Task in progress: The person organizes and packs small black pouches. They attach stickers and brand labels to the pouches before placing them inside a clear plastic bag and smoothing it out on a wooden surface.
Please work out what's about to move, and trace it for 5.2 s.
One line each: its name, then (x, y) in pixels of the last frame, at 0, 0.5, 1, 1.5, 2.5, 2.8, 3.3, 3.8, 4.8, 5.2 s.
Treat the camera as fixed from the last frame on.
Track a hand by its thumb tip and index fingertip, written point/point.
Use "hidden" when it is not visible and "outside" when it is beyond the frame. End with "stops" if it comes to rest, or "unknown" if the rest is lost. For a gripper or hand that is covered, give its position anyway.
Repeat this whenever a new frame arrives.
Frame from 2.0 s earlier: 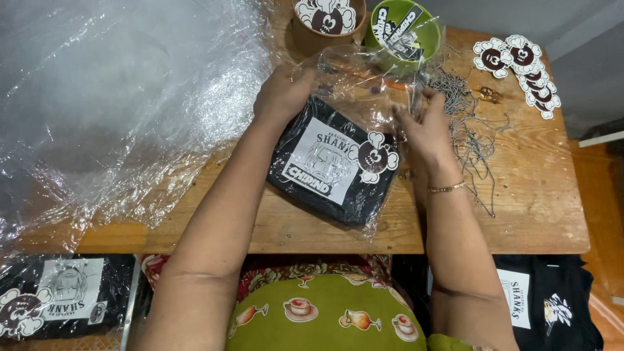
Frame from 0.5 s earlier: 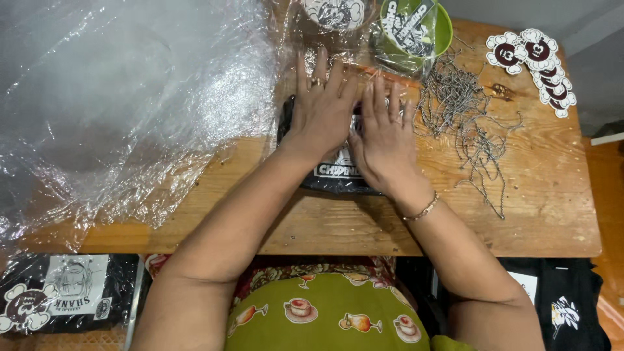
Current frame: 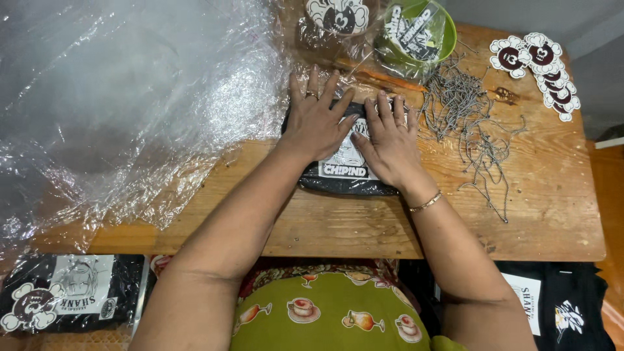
black pouch with stickers in a clear plastic bag: (346, 145) (345, 143) (345, 143) (345, 145) (351, 167) (352, 168) (350, 164) (349, 164) (376, 138) (399, 92)
left hand: (359, 117)/(355, 88) (355, 115)/(354, 91) (351, 112)/(350, 88) (350, 120)/(337, 96) (347, 134)/(338, 92) (354, 141)/(328, 95) (337, 101)/(325, 89) (297, 87)/(283, 67) (326, 51)/(314, 52) (335, 64)/(330, 61)
right hand: (355, 135)/(367, 100) (362, 140)/(385, 108) (349, 139)/(369, 105) (384, 127)/(415, 99) (340, 128)/(341, 102) (383, 109)/(390, 96) (410, 115)/(420, 111) (413, 117)/(420, 113) (470, 92)/(477, 95) (493, 99)/(507, 101)

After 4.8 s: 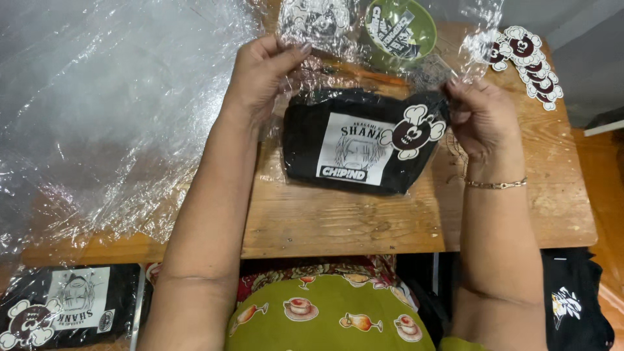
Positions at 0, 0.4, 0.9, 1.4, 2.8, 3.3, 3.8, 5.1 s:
black pouch with stickers in a clear plastic bag: (361, 137) (377, 89) (365, 135) (350, 142) (345, 143) (340, 142) (342, 142) (370, 111)
left hand: (306, 54)/(294, 56) (312, 66)/(307, 63) (294, 106)/(299, 129) (281, 129)/(286, 147) (337, 138)/(320, 105) (334, 141)/(322, 105) (334, 137)/(322, 105) (304, 86)/(301, 79)
right hand: (449, 87)/(456, 89) (469, 91)/(482, 92) (454, 140)/(454, 142) (418, 143)/(413, 158) (373, 130)/(378, 105) (342, 128)/(346, 102) (353, 212)/(347, 147) (465, 54)/(452, 88)

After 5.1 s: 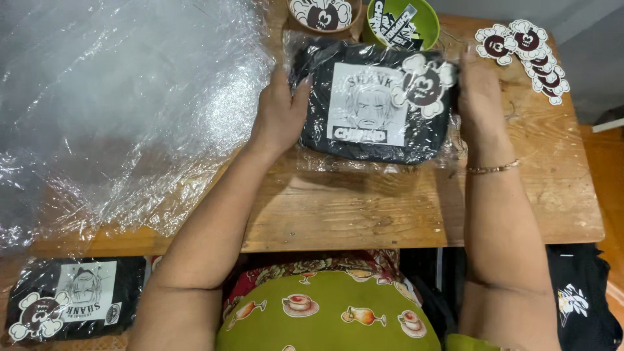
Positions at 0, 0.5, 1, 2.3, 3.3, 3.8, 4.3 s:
black pouch with stickers in a clear plastic bag: (372, 104) (351, 130) (347, 131) stops
left hand: (307, 80)/(304, 73) (307, 127)/(285, 97) (343, 141)/(343, 102) (344, 140)/(344, 107) (355, 142)/(340, 98) stops
right hand: (469, 46)/(456, 81) (389, 118)/(417, 92) (339, 123)/(350, 98) (330, 132)/(350, 101) (361, 135)/(383, 102) (351, 122)/(366, 89) (330, 153)/(352, 111)

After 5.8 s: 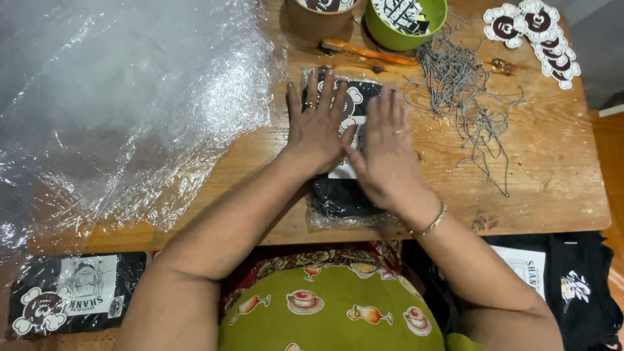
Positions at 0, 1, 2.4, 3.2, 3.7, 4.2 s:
black pouch with stickers in a clear plastic bag: (349, 148) (345, 119) (345, 118) (354, 123) (348, 110) (359, 134)
left hand: (354, 128)/(342, 87) (372, 120)/(351, 83) (373, 147)/(337, 105) (342, 89)/(320, 84) (330, 71)/(314, 61) (344, 101)/(300, 76)
right hand: (342, 146)/(372, 103) (352, 110)/(363, 68) (346, 116)/(368, 84) (376, 124)/(385, 111) (387, 137)/(389, 135) (410, 140)/(408, 131)

